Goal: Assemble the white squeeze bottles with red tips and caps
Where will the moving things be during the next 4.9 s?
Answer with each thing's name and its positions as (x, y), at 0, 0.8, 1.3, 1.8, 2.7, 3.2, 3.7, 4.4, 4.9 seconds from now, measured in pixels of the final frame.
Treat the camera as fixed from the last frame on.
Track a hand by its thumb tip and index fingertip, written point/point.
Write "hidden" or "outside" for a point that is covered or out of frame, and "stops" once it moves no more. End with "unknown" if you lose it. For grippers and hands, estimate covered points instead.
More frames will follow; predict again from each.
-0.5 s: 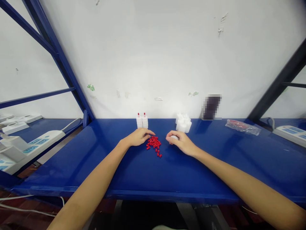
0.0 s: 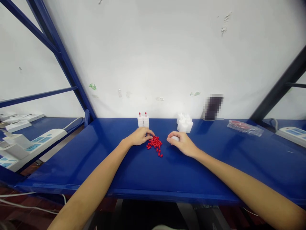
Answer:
white nozzle cap with red tip: hidden hidden (171, 138) (159, 134) (142, 128) hidden hidden (140, 130) (140, 130)
white nozzle cap with red tip: hidden hidden hidden hidden hidden hidden (174, 139) (173, 143) (160, 134)
left hand: (154, 137)/(156, 138) (165, 137)/(167, 136) (168, 139)/(172, 138) (168, 143)/(175, 142) (142, 124)/(143, 124) (150, 141)/(151, 140) (157, 135)/(158, 134) (166, 145)/(171, 145) (169, 147)/(173, 145)
right hand: (166, 139)/(168, 141) (169, 134)/(168, 140) (170, 135)/(171, 144) (168, 139)/(170, 147) (169, 136)/(164, 141) (168, 138)/(165, 144) (168, 143)/(167, 141) (167, 144)/(172, 148) (170, 144)/(169, 146)

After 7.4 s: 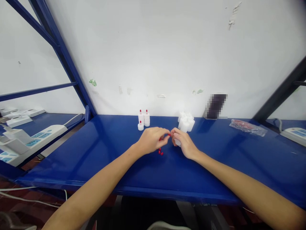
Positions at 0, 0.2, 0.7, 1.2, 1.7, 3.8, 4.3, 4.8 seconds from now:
short stack of white nozzle caps: (178, 142) hidden hidden hidden hidden (199, 119) (195, 118) (188, 118)
white nozzle cap with red tip: (174, 137) hidden hidden hidden (160, 127) (141, 123) stops
left hand: (167, 136)/(169, 135) (169, 143)/(170, 142) (171, 146)/(172, 143) (173, 147)/(175, 145) (156, 124)/(156, 127) unknown
right hand: (174, 133)/(173, 139) (171, 141)/(171, 140) (172, 142)/(170, 141) (174, 144)/(172, 143) (172, 136)/(169, 134) (199, 115)/(201, 111) (195, 114)/(197, 109) (190, 114)/(189, 112)

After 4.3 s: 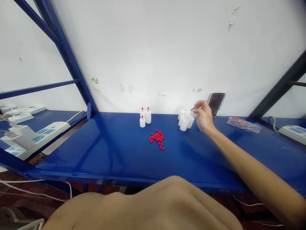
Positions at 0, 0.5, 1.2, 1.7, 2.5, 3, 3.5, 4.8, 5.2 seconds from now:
tall stack of white nozzle caps: (184, 125) (184, 125) (184, 124) (185, 125) (175, 130) (174, 131) (172, 131) (170, 133) (171, 134)
white nozzle cap with red tip: hidden hidden hidden hidden (176, 122) (175, 124) (170, 126) (169, 131) (170, 133)
right hand: (195, 111)/(197, 106) (190, 111)/(189, 109) (187, 114)/(186, 110) (187, 116)/(186, 114) (176, 123)/(169, 125) (172, 125)/(168, 126) (168, 128)/(164, 126) (163, 131)/(170, 137) (163, 132)/(169, 138)

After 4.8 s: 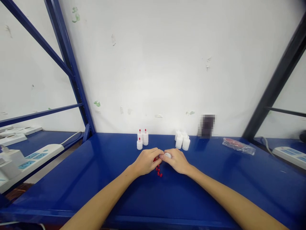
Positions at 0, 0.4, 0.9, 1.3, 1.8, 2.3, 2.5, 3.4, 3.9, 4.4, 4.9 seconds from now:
tall stack of white nozzle caps: (168, 157) (169, 158) (172, 153) (172, 153) (172, 153) (171, 154) (171, 154) (172, 151) (173, 150) (168, 156) (168, 157)
white nozzle cap with red tip: (167, 155) (168, 157) (140, 137) stops
left hand: (162, 158)/(163, 158) (162, 159)/(165, 159) (140, 136)/(139, 140) (138, 137)/(138, 137) (138, 137)/(139, 136) (139, 138)/(140, 137) (139, 137)/(140, 137) (150, 154)/(159, 154) (151, 154)/(155, 154) (151, 153)/(153, 153) (163, 157)/(166, 154)
right hand: (160, 155)/(168, 162) (161, 156)/(168, 163) (163, 151)/(167, 157) (166, 152)/(168, 156) (166, 152)/(169, 157) (165, 153)/(167, 155) (165, 154)/(166, 156) (165, 149)/(168, 155) (165, 147)/(168, 155) (161, 156)/(164, 157) (161, 159)/(165, 158)

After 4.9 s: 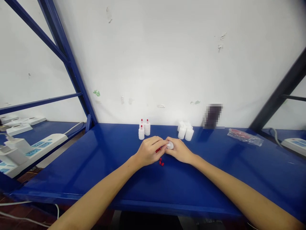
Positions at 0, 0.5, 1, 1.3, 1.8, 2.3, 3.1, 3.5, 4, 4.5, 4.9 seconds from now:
white nozzle cap with red tip: (170, 146) (169, 144) (168, 143) (167, 142) (136, 124) (141, 127) stops
left hand: (164, 147)/(168, 145) (166, 148)/(171, 146) (166, 151)/(172, 147) (163, 142)/(164, 140) (140, 121)/(138, 122) (143, 125)/(142, 122) (149, 147)/(156, 147) (151, 148)/(155, 148) (152, 148)/(157, 148) (164, 145)/(162, 143) (171, 149)/(167, 147)
right hand: (163, 149)/(167, 148) (167, 146)/(168, 150) (164, 146)/(167, 155) (168, 141)/(169, 151) (167, 141)/(168, 151) (166, 142)/(167, 151) (168, 139)/(167, 145) (166, 139)/(166, 146) (165, 140)/(166, 147) (169, 139)/(171, 151) (166, 145)/(170, 154)

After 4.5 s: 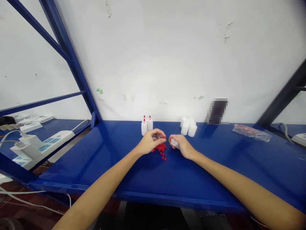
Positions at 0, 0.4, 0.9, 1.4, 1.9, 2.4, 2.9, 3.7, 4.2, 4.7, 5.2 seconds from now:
white nozzle cap with red tip: (173, 142) (171, 143) (170, 144) (159, 137) (151, 133) (150, 134) stops
white nozzle cap with red tip: hidden hidden hidden hidden hidden hidden hidden (174, 140) (172, 138) (171, 137) (170, 135)
left hand: (167, 140)/(165, 138) (173, 145)/(170, 142) (174, 145)/(171, 144) (174, 146)/(173, 145) (152, 132)/(153, 131) (162, 143)/(166, 140) (166, 148)/(167, 144) (168, 149)/(175, 141) (170, 154)/(177, 146) (171, 157)/(177, 147) (163, 143)/(171, 133)
right hand: (172, 135)/(173, 147) (169, 140)/(173, 149) (167, 143)/(172, 149) (167, 143)/(170, 150) (166, 140)/(170, 146) (172, 136)/(172, 144) (170, 136)/(171, 145) (173, 134)/(169, 137) (171, 137)/(169, 139) (172, 138)/(169, 137) (173, 133)/(168, 132)

